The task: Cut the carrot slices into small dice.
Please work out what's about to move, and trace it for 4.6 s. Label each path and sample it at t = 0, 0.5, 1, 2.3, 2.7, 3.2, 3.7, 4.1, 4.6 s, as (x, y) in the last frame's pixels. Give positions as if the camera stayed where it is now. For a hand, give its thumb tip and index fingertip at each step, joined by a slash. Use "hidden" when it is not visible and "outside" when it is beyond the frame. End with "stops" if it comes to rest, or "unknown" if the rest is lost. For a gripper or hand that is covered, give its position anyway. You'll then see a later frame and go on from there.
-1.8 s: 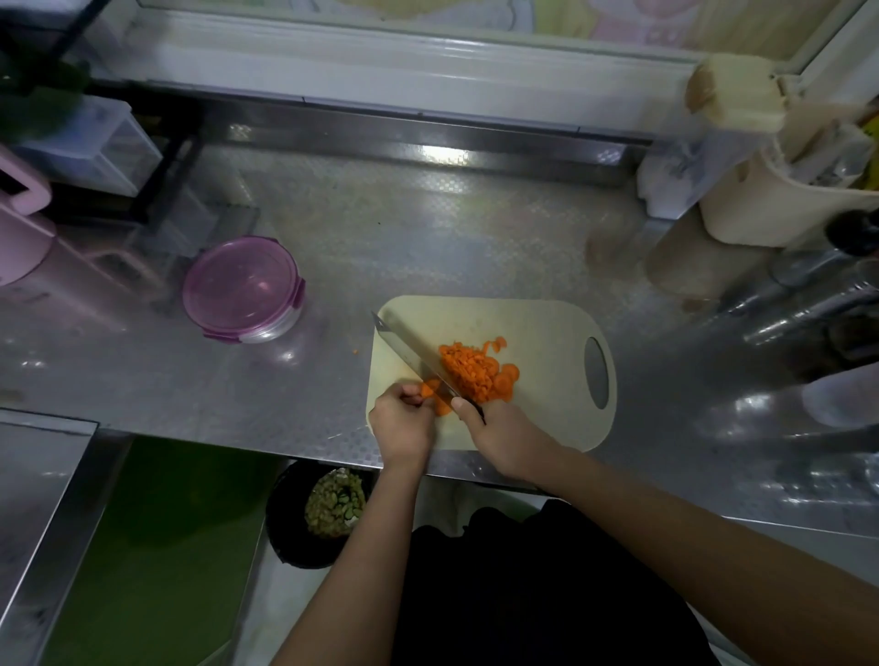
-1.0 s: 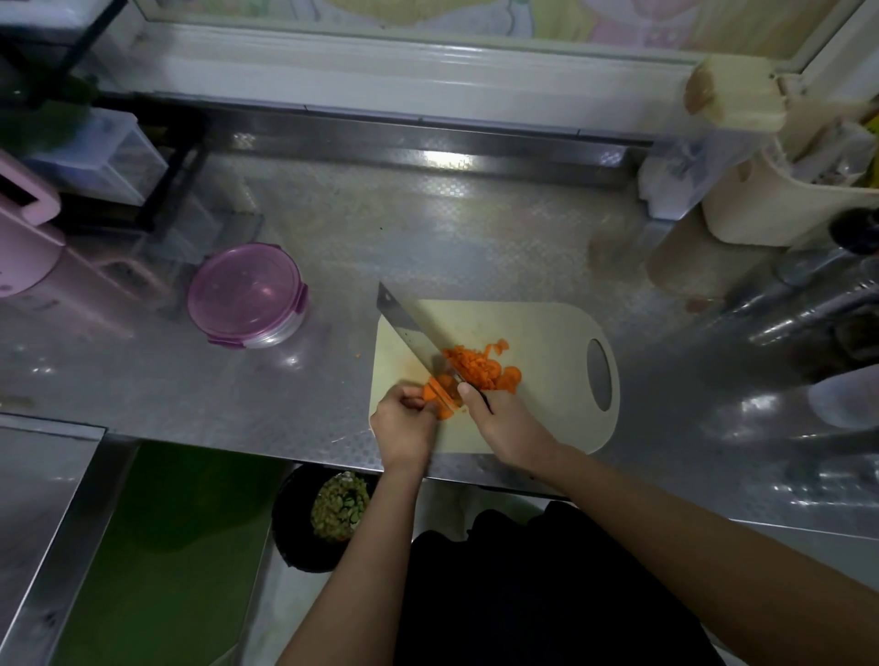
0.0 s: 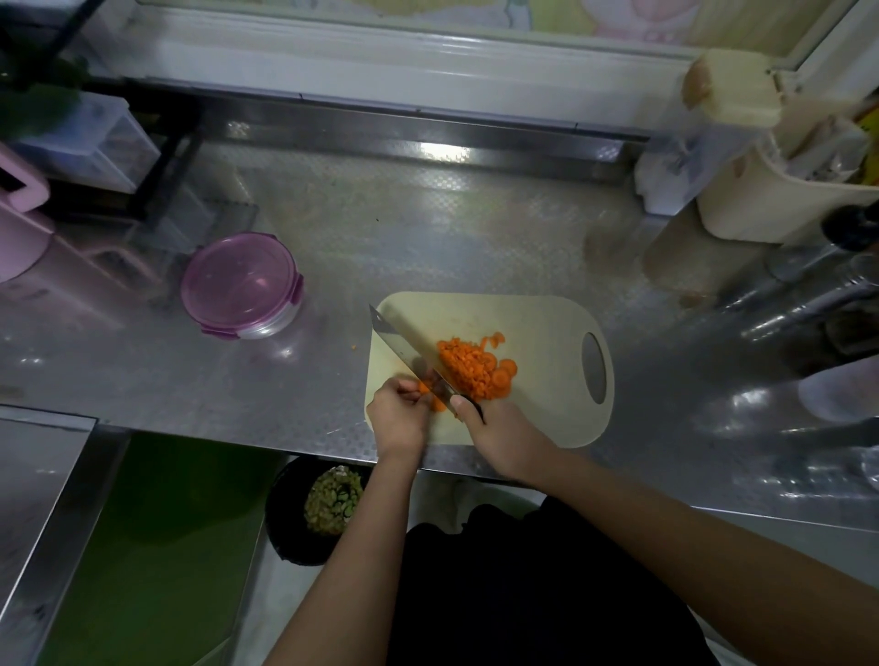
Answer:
kitchen knife with black handle: (423, 365) (416, 362) (410, 350) (424, 363) (424, 362) (418, 357) stops
right hand: (452, 394)/(462, 420) (442, 392)/(455, 423) (442, 376)/(458, 411) (452, 394)/(461, 414) (451, 392)/(461, 423) (445, 390)/(452, 418) (449, 381)/(455, 415) stops

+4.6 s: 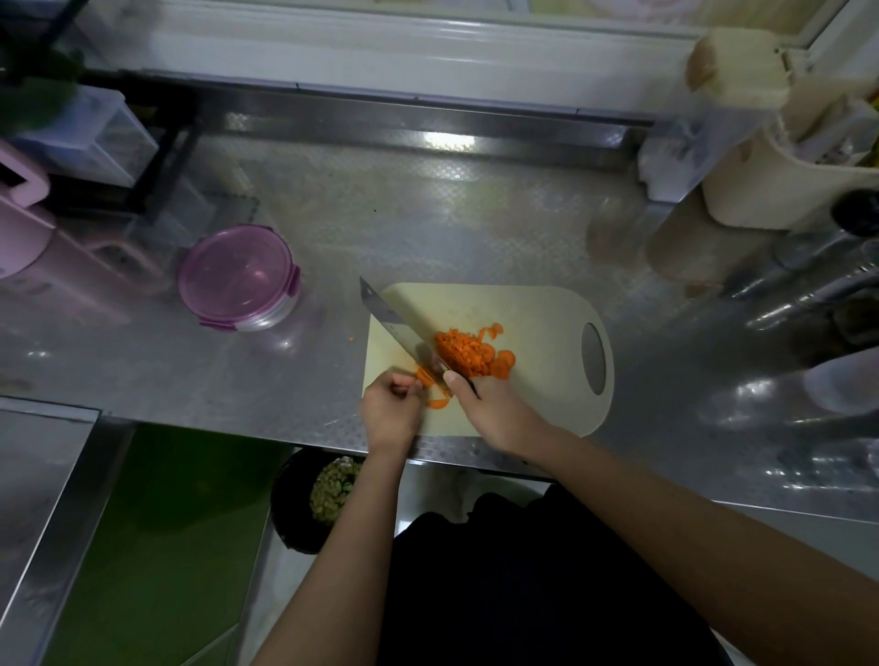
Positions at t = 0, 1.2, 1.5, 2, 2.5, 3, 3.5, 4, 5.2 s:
kitchen knife with black handle: (415, 342) (406, 349) (409, 344) (413, 346) (415, 346) (416, 354) (409, 355) (404, 350) (442, 407)
bunch of cut carrot slices: (430, 384) (426, 386) (428, 386) (426, 390) (418, 379) (419, 381) (418, 379) (418, 377) (437, 365)
left hand: (413, 382)/(417, 382) (412, 384)/(419, 382) (415, 383)/(420, 384) (430, 405)/(430, 401) (413, 385)/(408, 379) (409, 372)/(408, 372) (410, 384)/(416, 383) (410, 383)/(414, 383) (453, 385)/(443, 360)
right hand: (446, 370)/(470, 412) (433, 376)/(457, 417) (438, 368)/(464, 411) (439, 367)/(463, 409) (446, 375)/(463, 414) (446, 385)/(443, 395) (436, 384)/(442, 410) (429, 379)/(443, 420) (472, 432)/(487, 415)

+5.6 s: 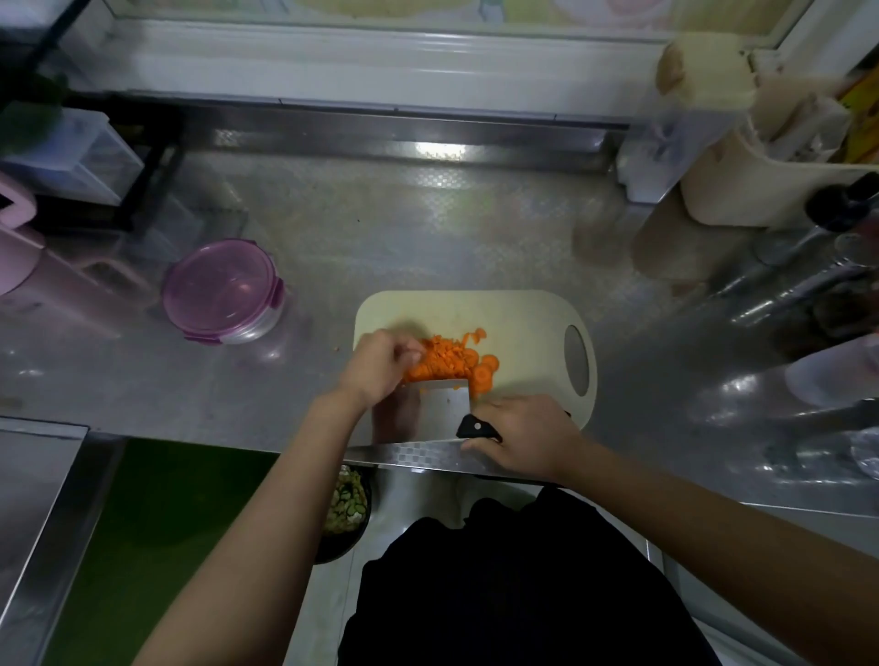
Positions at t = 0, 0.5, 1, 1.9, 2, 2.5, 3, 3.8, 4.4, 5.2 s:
kitchen knife with black handle: (427, 412) (437, 326) (441, 326) (437, 327) (436, 327) (431, 332) (416, 342) (409, 343) (406, 346) (397, 339)
bunch of cut carrot slices: (426, 367) (425, 376) (434, 368) (432, 365) (433, 364) (420, 381) (409, 382) (417, 379) stops
left hand: (414, 353)/(420, 352) (377, 369)/(384, 359) (433, 378)/(404, 355) (417, 375)/(411, 353) (415, 378)/(416, 360) (426, 394)/(419, 365) (419, 389)/(400, 359) (411, 393)/(412, 380) (410, 390)/(407, 371) (406, 392)/(407, 380)
right hand: (458, 436)/(469, 418) (462, 366)/(478, 368) (468, 365)/(485, 381) (466, 368)/(479, 385) (466, 371)/(483, 395) (457, 372)/(479, 398) (446, 374)/(459, 411) (433, 374)/(450, 408) (438, 377)/(463, 411) (427, 369)/(447, 405)

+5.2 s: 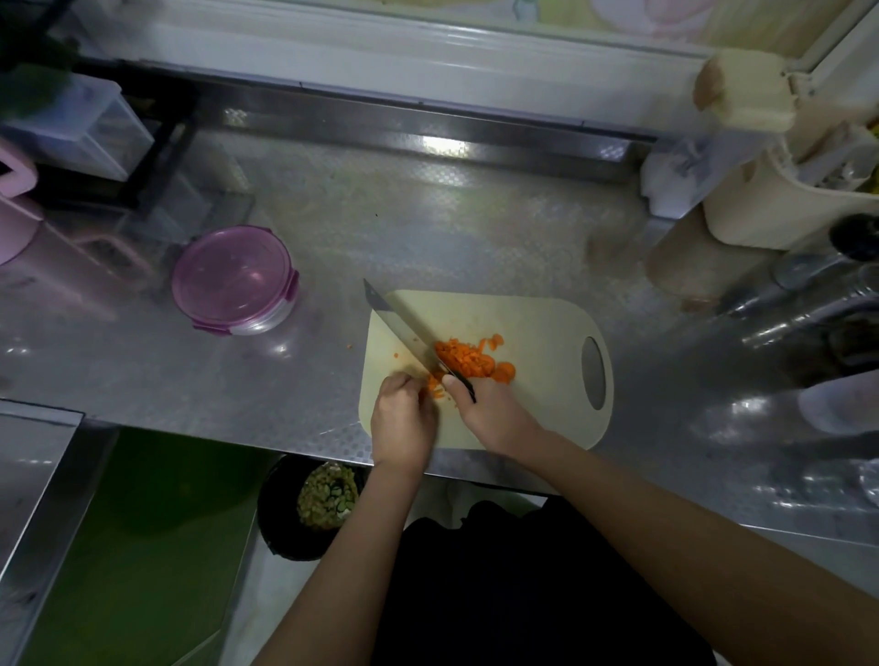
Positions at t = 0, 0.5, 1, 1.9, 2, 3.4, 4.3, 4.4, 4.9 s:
kitchen knife with black handle: (416, 342) (426, 358) (417, 367) (419, 363) (416, 366) (424, 360) (413, 356) (419, 354) (422, 366)
bunch of cut carrot slices: (435, 389) (428, 390) (432, 392) (415, 396) (419, 396) stops
right hand: (445, 374)/(464, 413) (457, 390)/(469, 426) (442, 399)/(457, 428) (448, 397)/(468, 434) (446, 398)/(470, 435) (456, 395)/(461, 417) (443, 388)/(468, 425) (449, 388)/(471, 426) (453, 399)/(454, 411)

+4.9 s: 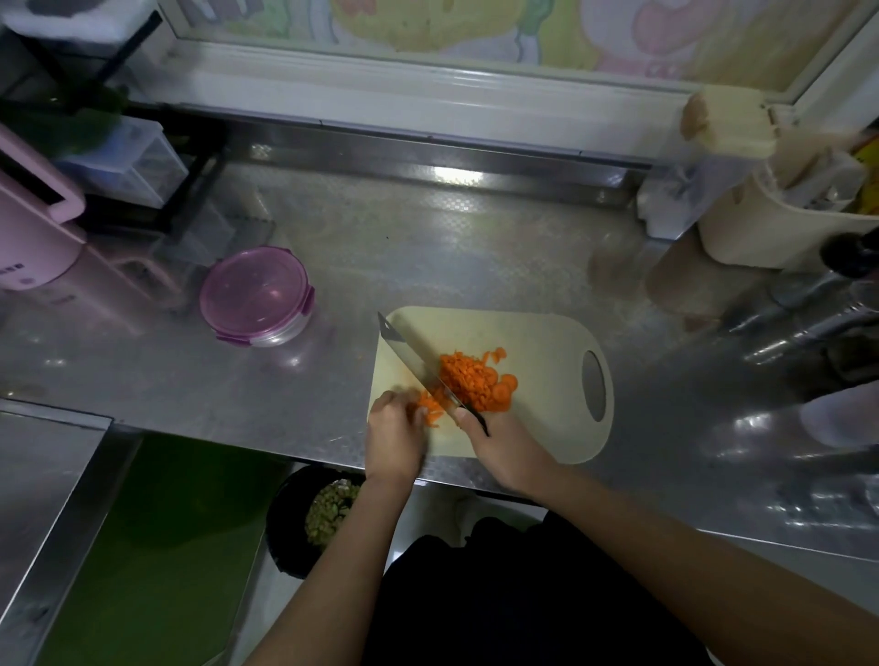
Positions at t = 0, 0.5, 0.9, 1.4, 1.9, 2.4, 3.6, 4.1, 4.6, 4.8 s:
kitchen knife with black handle: (427, 375) (420, 376) (412, 366) (428, 371) (424, 383) (415, 380) (426, 388) (414, 386) (428, 367) (420, 377)
left hand: (421, 409)/(419, 397) (415, 406)/(418, 399) (416, 409)/(418, 402) (427, 406)/(416, 393) (419, 407)/(417, 402) (415, 410)/(417, 406) (418, 419)/(418, 407) (413, 418)/(416, 414) (413, 418)/(416, 405) (416, 413)/(413, 401)
right hand: (456, 406)/(458, 419) (448, 407)/(467, 443) (443, 395)/(462, 431) (459, 403)/(462, 425) (454, 414)/(455, 422) (444, 413)/(467, 440) (455, 414)/(448, 410) (439, 417)/(457, 448) (456, 395)/(466, 433) (451, 405)/(465, 439)

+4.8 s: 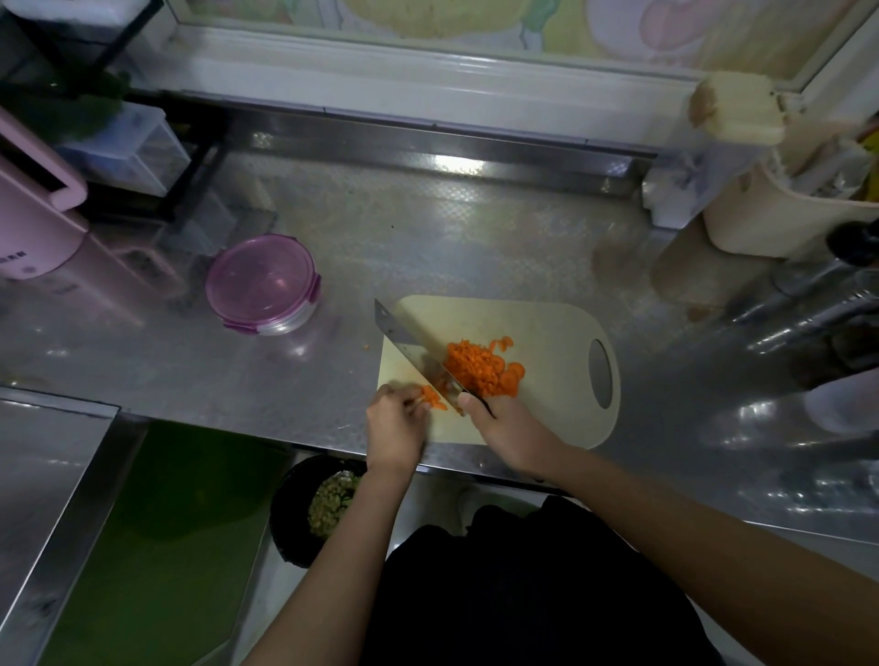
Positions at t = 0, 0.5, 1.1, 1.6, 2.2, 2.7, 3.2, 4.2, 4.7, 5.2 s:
kitchen knife with black handle: (429, 364) (421, 375) (421, 366) (432, 370) (425, 374) (434, 365) (424, 380) (538, 297) stops
bunch of cut carrot slices: (431, 398) (428, 403) (429, 405) (436, 405) (438, 404) (438, 403) (436, 408) (475, 359) stops
left hand: (424, 401)/(420, 389) (422, 412)/(420, 404) (421, 410)/(425, 403) (440, 412)/(437, 402) (427, 410)/(431, 410) (442, 407)/(428, 403) (428, 411)/(432, 410) (504, 371)/(512, 346) (510, 351)/(501, 346) (506, 392)/(503, 383)
right hand: (460, 392)/(474, 426) (449, 404)/(459, 432) (447, 394)/(454, 420) (463, 405)/(469, 426) (449, 403)/(468, 436) (463, 396)/(472, 426) (450, 409)/(470, 442) (556, 336)/(541, 379) stops

